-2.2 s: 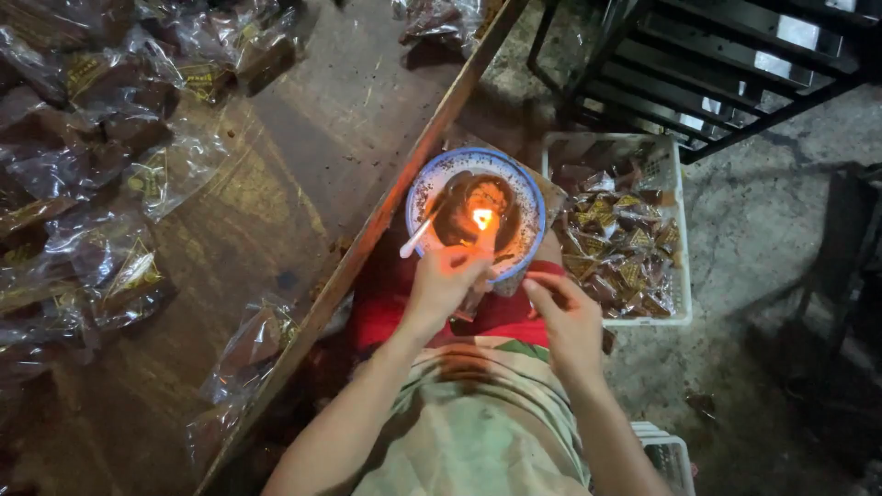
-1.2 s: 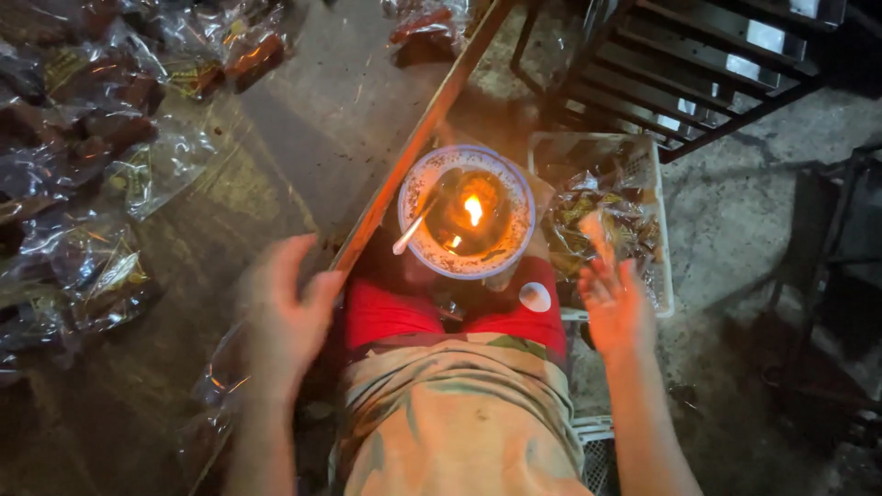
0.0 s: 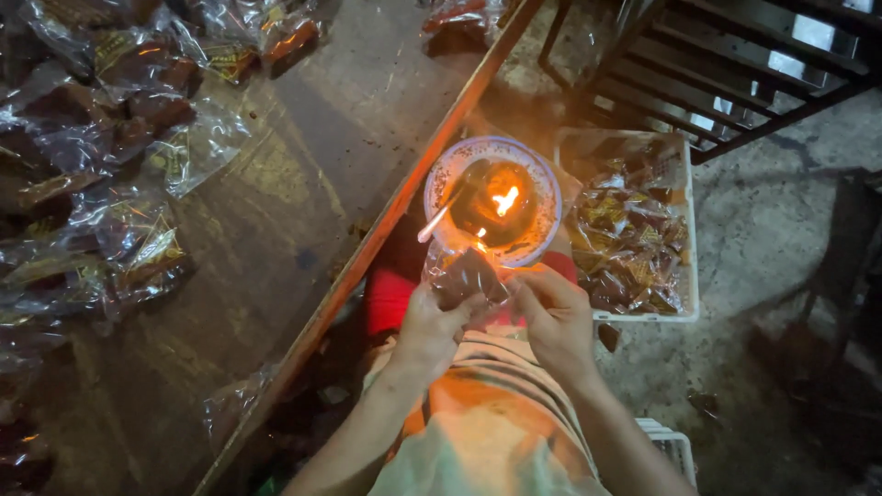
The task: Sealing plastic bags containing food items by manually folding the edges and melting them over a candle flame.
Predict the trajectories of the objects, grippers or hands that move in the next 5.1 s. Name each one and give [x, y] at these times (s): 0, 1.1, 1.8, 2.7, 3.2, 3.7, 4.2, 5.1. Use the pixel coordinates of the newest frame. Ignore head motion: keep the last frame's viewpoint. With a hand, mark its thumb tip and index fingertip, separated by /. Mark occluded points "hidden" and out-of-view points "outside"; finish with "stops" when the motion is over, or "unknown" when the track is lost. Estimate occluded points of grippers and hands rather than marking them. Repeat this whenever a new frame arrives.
clear bag of brown food: [467, 281] [511, 306] [496, 302] [507, 302] [490, 264] [509, 282] [501, 293] hidden
clear bag of brown food: [237, 405] [237, 405] [237, 405] [237, 405] [237, 405] [237, 405] [237, 405] [246, 387]
left hand: [501, 289]/[483, 269] [489, 302]/[489, 293] [471, 290]/[480, 285] [509, 317]/[508, 284] [513, 234]/[515, 248] [531, 301]/[526, 300] [492, 309]/[519, 254] [254, 392]/[244, 387]
right hand: [507, 280]/[504, 291] [553, 273]/[566, 250] [505, 352]/[532, 249] [536, 291]/[526, 279] [595, 273]/[585, 264] [519, 267]/[521, 269] [511, 274]/[521, 294] [620, 285]/[621, 273]

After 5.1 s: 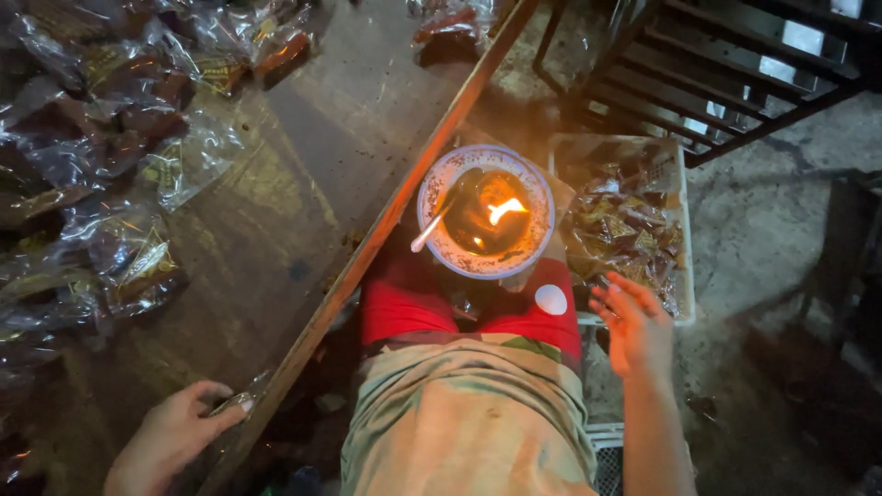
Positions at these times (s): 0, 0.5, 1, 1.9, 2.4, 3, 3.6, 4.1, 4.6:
clear bag of brown food: [237, 402] [99, 366] [470, 310] [508, 312] [522, 312] [511, 311] [493, 300] [483, 279] [482, 279]
left hand: [246, 406]/[236, 402] [142, 354]/[111, 343] [449, 268]/[481, 294] [484, 288]/[478, 302] [478, 307]/[489, 304] [480, 310]/[486, 310] [466, 292]/[475, 287] [501, 265]/[489, 282] [495, 257]/[489, 266]
right hand: [612, 291]/[613, 280] [589, 292]/[583, 287] [479, 301]/[483, 288] [529, 284]/[527, 288] [567, 288]/[564, 282] [536, 324]/[541, 260] [526, 291]/[523, 277] [579, 258]/[572, 252] [543, 275]/[545, 267]

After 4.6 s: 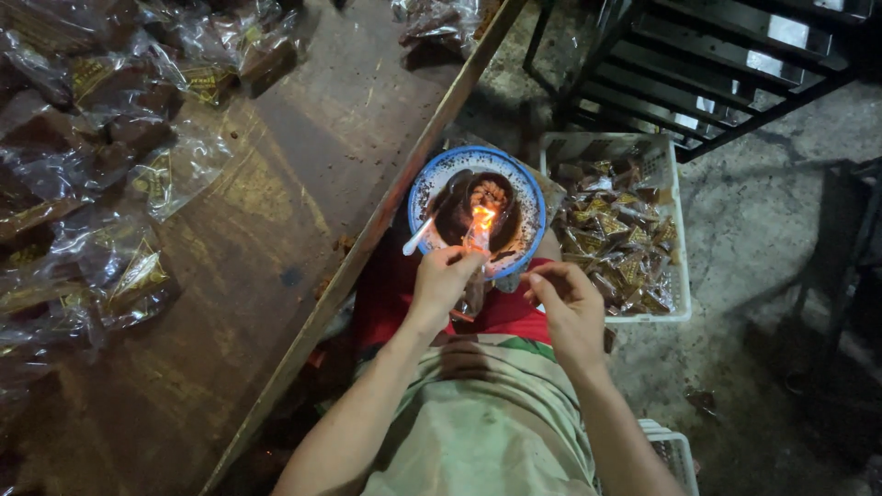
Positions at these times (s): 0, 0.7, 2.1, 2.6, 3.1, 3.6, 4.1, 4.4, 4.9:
clear bag of brown food: [471, 282] [509, 345] hidden hidden hidden hidden hidden hidden hidden
bunch of clear food bags: [94, 273] [94, 273] [94, 273] [94, 273] [94, 273] [290, 243] [275, 238] stops
clear bag of brown food: hidden hidden hidden hidden hidden [261, 231] [265, 234] [438, 299] [470, 357]
left hand: [485, 260]/[480, 269] [503, 354]/[520, 303] [188, 224]/[169, 193] unknown
right hand: [532, 277]/[534, 269] [490, 322]/[487, 322] [603, 343]/[602, 344] [606, 373]/[604, 377] [584, 376]/[580, 376] [577, 362]/[571, 357] [584, 323]/[588, 316] [464, 315]/[462, 290] [481, 351]/[483, 333]

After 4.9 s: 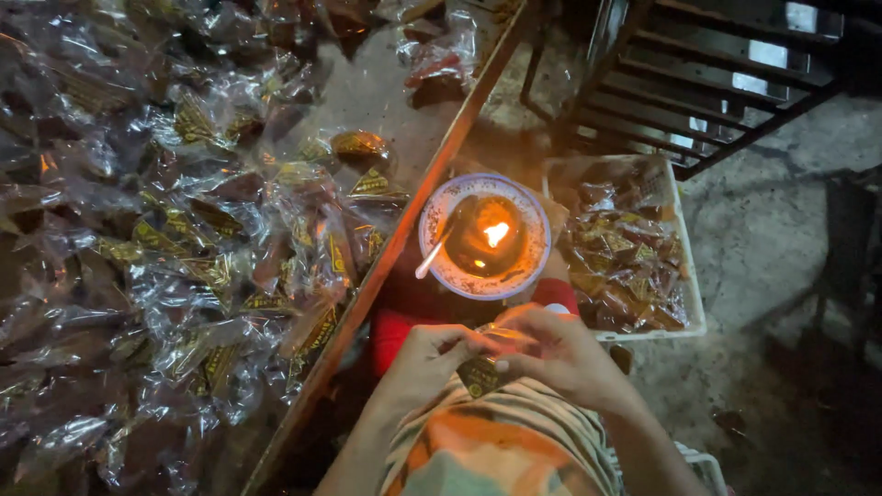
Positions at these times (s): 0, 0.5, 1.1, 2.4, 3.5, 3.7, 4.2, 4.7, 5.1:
clear bag of brown food: [485, 364] [499, 361] [500, 309] [495, 322] [503, 327] [503, 331] hidden hidden hidden
clear bag of brown food: [373, 187] [373, 187] [373, 187] [373, 187] [373, 187] [373, 187] [384, 193] [410, 232] [483, 327]
left hand: [485, 341]/[493, 350] [492, 347]/[493, 346] [485, 307]/[477, 303] [491, 313]/[483, 282] [513, 348]/[507, 320] [505, 360]/[520, 307] [374, 210]/[386, 174] [401, 207]/[387, 200] [477, 314]/[480, 310]
right hand: [496, 356]/[497, 339] [501, 338]/[512, 353] [544, 283]/[559, 269] [510, 299]/[524, 297] [516, 305]/[525, 325] [510, 326]/[514, 330] [637, 292]/[647, 295] [523, 327]/[542, 282] [529, 291]/[524, 285]

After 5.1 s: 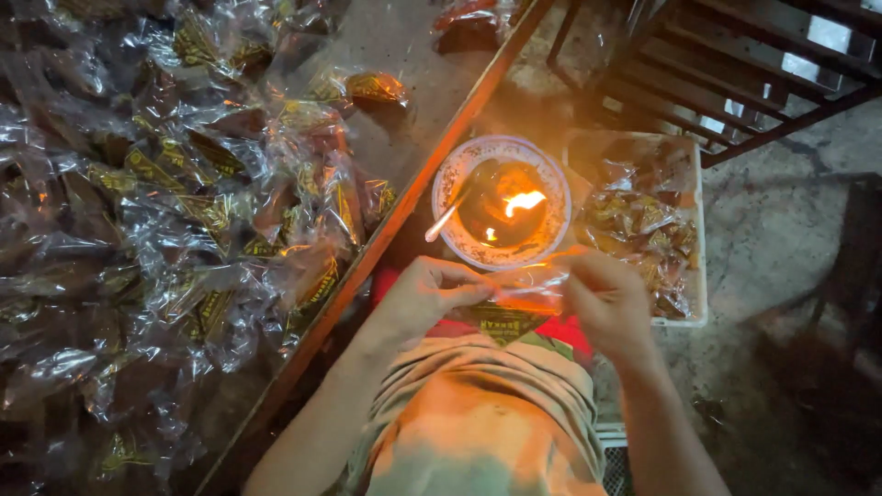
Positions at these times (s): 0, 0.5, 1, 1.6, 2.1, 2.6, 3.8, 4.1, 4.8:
clear bag of brown food: [513, 306] [519, 302] [523, 287] [505, 267] [515, 300] [630, 271] hidden hidden hidden
clear bag of brown food: [342, 207] [342, 207] [342, 207] [342, 207] [342, 207] [342, 207] [342, 207] [325, 185] [503, 303]
left hand: [493, 288]/[496, 283] [498, 283]/[508, 273] [512, 304]/[520, 267] [516, 245]/[508, 256] [513, 327]/[517, 290] [400, 202]/[386, 174] [283, 161]/[279, 152] [355, 200]/[321, 180] [509, 283]/[508, 279]
right hand: [551, 269]/[546, 262] [552, 301]/[536, 299] [551, 280]/[546, 271] [592, 266]/[590, 259] [526, 282]/[530, 297] [651, 278]/[621, 285] [550, 286]/[544, 279] [558, 294]/[552, 288] [503, 297]/[512, 295]

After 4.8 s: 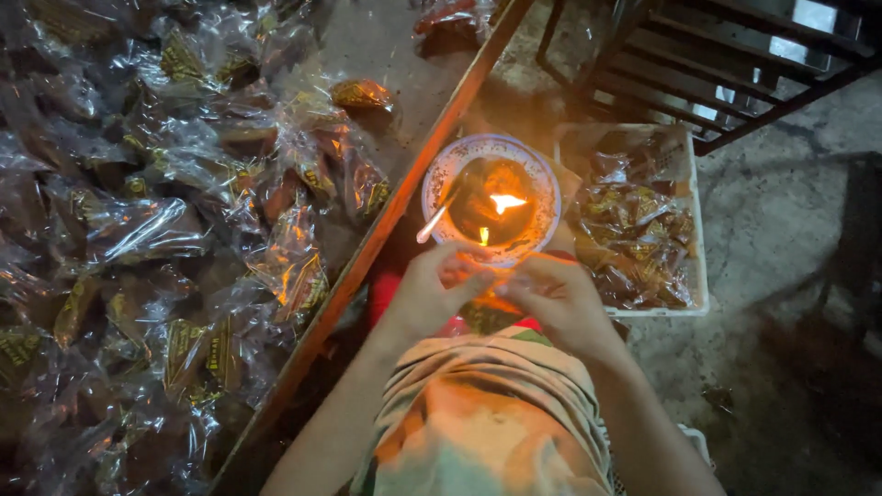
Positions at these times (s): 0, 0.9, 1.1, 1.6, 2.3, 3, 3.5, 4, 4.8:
clear bag of brown food: [489, 300] [506, 267] [494, 275] [499, 288] [507, 297] [494, 263] [514, 279] [533, 311] hidden
left hand: [496, 280]/[496, 276] [494, 260]/[486, 233] [516, 269]/[503, 254] [487, 273]/[492, 278] [473, 278]/[485, 270] [507, 249]/[501, 250] [533, 275]/[516, 265] [521, 324]/[542, 275] [348, 187]/[324, 183]
right hand: [491, 295]/[501, 292] [539, 278]/[555, 273] [504, 293]/[522, 298] [535, 303]/[540, 289] [534, 299]/[545, 292] [593, 260]/[590, 250] [528, 262]/[527, 259] [530, 307]/[522, 307] [559, 291]/[560, 271]

